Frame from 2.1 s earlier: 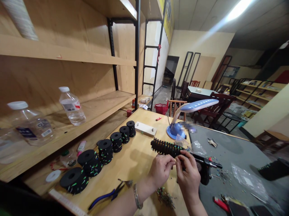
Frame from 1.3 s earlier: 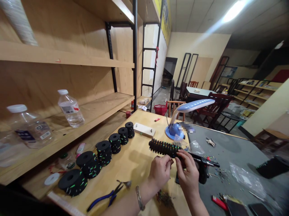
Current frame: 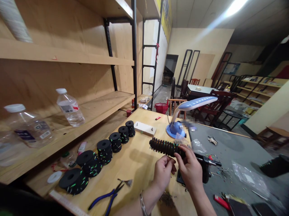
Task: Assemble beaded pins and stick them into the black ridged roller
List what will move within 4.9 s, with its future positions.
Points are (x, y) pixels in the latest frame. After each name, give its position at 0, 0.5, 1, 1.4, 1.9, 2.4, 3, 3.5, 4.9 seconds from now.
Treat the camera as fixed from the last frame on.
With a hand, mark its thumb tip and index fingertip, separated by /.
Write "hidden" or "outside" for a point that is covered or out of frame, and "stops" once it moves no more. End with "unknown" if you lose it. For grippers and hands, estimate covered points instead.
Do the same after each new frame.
right hand: (177, 152)/(178, 147) (180, 150)/(178, 145) (178, 151)/(176, 151) (178, 149)/(176, 151) (178, 150)/(176, 151) (178, 150)/(178, 153) (179, 159)/(177, 160) (178, 160)/(176, 159) (177, 161)/(175, 159)

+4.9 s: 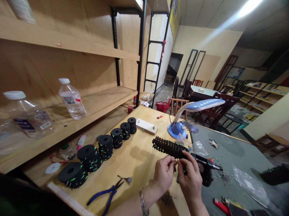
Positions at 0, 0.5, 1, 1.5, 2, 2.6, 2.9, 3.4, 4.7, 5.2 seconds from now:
left hand: (175, 160)/(178, 167) (174, 161)/(177, 167) (174, 162)/(177, 167) (177, 163)/(178, 171) (176, 161)/(177, 169) (174, 159)/(175, 166) (174, 162)/(176, 169) (173, 168)/(170, 163) (179, 185)/(177, 196) unknown
right hand: (180, 162)/(178, 161) (180, 161)/(178, 160) (179, 159)/(178, 158) (184, 161)/(181, 156) (182, 159)/(182, 154) (180, 157)/(181, 149) (180, 157)/(182, 149) (178, 169)/(176, 166) (177, 169)/(176, 172) unknown

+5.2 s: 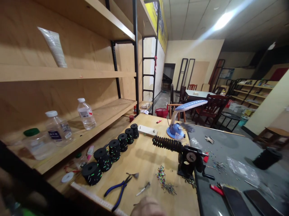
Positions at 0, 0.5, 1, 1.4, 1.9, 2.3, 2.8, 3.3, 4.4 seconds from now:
bundle of pins with an orange band: hidden (143, 203) (143, 203) (143, 203) (144, 203) (144, 203) outside outside outside

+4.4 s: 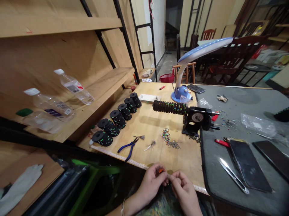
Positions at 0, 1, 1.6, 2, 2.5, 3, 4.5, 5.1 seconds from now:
bundle of pins with an orange band: (161, 171) (162, 172) (163, 173) (163, 172) (164, 172) (164, 173) (166, 175) (166, 175)
left hand: (170, 172)/(166, 174) (170, 172)/(167, 175) (171, 172)/(168, 175) (171, 170)/(168, 174) (172, 170)/(169, 177) (174, 173)/(169, 177) (172, 175)/(170, 177) (171, 177)/(170, 178)
right hand: (171, 174)/(172, 182) (172, 172)/(172, 177) (171, 171)/(171, 177) (170, 173)/(170, 177) (171, 172)/(169, 174) (172, 174)/(170, 178) stops

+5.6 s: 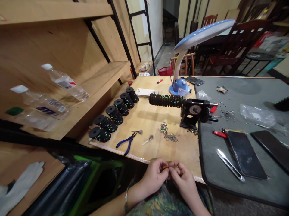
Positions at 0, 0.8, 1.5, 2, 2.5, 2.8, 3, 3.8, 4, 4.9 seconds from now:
bundle of pins with an orange band: (165, 167) (164, 166) (161, 162) (161, 162) (164, 160) (164, 158) (162, 155) (159, 158) stops
left hand: (170, 170)/(169, 170) (171, 166)/(169, 168) (169, 163)/(165, 166) (168, 163)/(165, 164) (172, 163)/(169, 163) (172, 162)/(169, 162) (168, 157)/(166, 158) (168, 159)/(164, 162) stops
right hand: (169, 166)/(169, 168) (169, 165)/(170, 169) (172, 169)/(172, 165) (171, 164)/(170, 167) (170, 164)/(169, 167) (169, 167)/(169, 169) (169, 167)/(168, 168) (171, 159)/(172, 165) (170, 160)/(170, 167) (170, 162)/(169, 171)

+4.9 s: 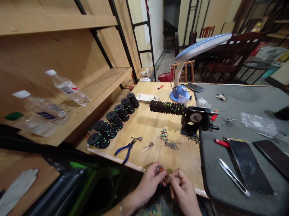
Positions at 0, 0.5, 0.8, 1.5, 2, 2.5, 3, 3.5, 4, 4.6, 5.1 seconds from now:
bundle of pins with an orange band: (161, 170) (162, 172) (163, 173) (162, 171) (160, 173) (159, 162) (145, 153) (157, 166) (160, 171) (158, 156) (159, 158)
left hand: (170, 170)/(165, 173) (171, 172)/(166, 175) (171, 175)/(167, 177) (171, 179)/(167, 170) (167, 178)/(169, 177) (166, 165)/(164, 165) (154, 155)/(151, 155) (170, 166)/(168, 168) (168, 168)/(170, 173) (162, 159)/(160, 146) (147, 145)/(151, 140)
right hand: (170, 172)/(170, 182) (170, 171)/(170, 176) (169, 171)/(168, 173) (176, 169)/(175, 175) (173, 171)/(173, 177) (171, 175)/(173, 183) (177, 173)/(180, 182) (177, 176)/(178, 183) (171, 175)/(168, 159) (177, 166)/(178, 172) (180, 169)/(179, 175)

